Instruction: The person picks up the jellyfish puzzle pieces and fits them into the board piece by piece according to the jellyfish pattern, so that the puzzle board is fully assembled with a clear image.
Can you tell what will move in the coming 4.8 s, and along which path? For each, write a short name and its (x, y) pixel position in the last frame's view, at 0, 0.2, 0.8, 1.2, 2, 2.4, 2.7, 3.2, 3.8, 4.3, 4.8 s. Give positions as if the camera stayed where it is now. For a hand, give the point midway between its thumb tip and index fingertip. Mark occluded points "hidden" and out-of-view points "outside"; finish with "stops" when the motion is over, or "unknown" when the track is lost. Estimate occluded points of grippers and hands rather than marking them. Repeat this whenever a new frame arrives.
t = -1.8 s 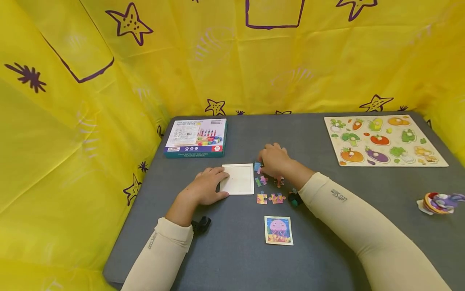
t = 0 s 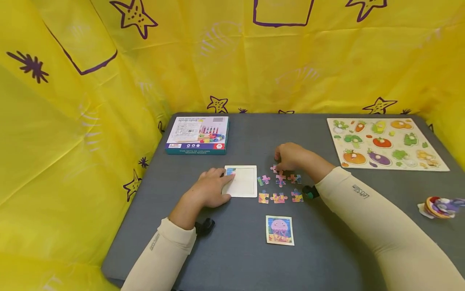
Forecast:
pink jellyfish head jigsaw piece: (275, 168) (277, 168) (249, 168) (239, 172) stops
blue and pink jigsaw corner piece: (294, 164) (294, 164) (294, 164) (294, 164) (294, 164) (294, 163) (284, 162) (250, 171) stops
green and pink jigsaw edge piece: (264, 180) (264, 180) (264, 180) (264, 180) (264, 180) (264, 180) (264, 180) (264, 180) (264, 180) (263, 181) (242, 179)
left hand: (231, 186) (231, 186) (232, 184) (235, 182) (240, 182) (243, 183) (242, 183) (244, 183) (246, 183) (241, 182) (227, 180)
right hand: (274, 165) (279, 169) (250, 168) (239, 172) (280, 157) (294, 164) (284, 162) (249, 171) (252, 170) (265, 184) (244, 181)

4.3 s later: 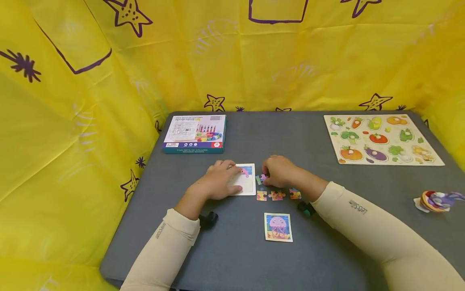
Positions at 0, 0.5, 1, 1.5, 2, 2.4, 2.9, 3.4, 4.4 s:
green and pink jigsaw edge piece: (261, 179) (239, 177) (228, 176) (229, 177) (229, 178) (228, 177) (230, 177) (230, 177) hidden
pink cross-shaped jigsaw piece: (279, 177) (279, 177) (279, 177) (279, 177) (279, 177) (279, 177) (279, 177) (279, 176) (237, 176)
left hand: (239, 180) (225, 178) (224, 173) (224, 173) (224, 173) (224, 172) (227, 173) (234, 177) (232, 175)
right hand: (263, 182) (241, 179) (230, 183) (231, 177) (231, 175) (231, 174) (251, 167) (278, 178) (237, 176)

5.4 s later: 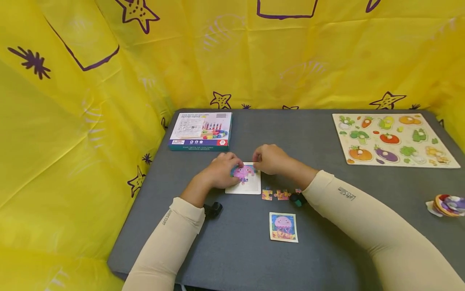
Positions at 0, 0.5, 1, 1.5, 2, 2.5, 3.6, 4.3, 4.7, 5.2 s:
pink and blue jigsaw edge piece: hidden (297, 174) (288, 171) (253, 175) stops
yellow and orange jigsaw corner piece: (267, 194) (267, 194) (267, 194) (267, 194) (267, 194) (267, 194) (252, 185) (233, 185) stops
left hand: (240, 174) (246, 174) (245, 175) (245, 173) (245, 173) (245, 173) (231, 185) (230, 181) (230, 182) (240, 183)
right hand: (253, 166) (295, 173) (290, 173) (252, 175) (252, 174) (258, 176) (249, 182) (232, 182) (234, 179) (265, 185)

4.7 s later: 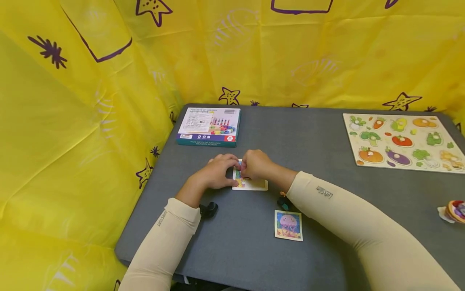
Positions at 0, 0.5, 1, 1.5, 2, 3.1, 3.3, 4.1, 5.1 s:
orange and pink jigsaw edge piece: (288, 193) (288, 193) (285, 191) (254, 183) (248, 183) (254, 182) (254, 182) (254, 182) hidden
orange and purple jigsaw corner piece: (307, 193) (307, 193) (307, 193) (307, 193) (307, 193) (307, 193) (307, 193) (303, 187) (262, 181)
left hand: (237, 178) (246, 180) (246, 180) (242, 179) (244, 178) (251, 179) (257, 180) stops
right hand: (241, 176) (272, 183) (287, 194) (256, 184) (250, 184) (265, 174) (285, 180) (302, 187) (258, 178)

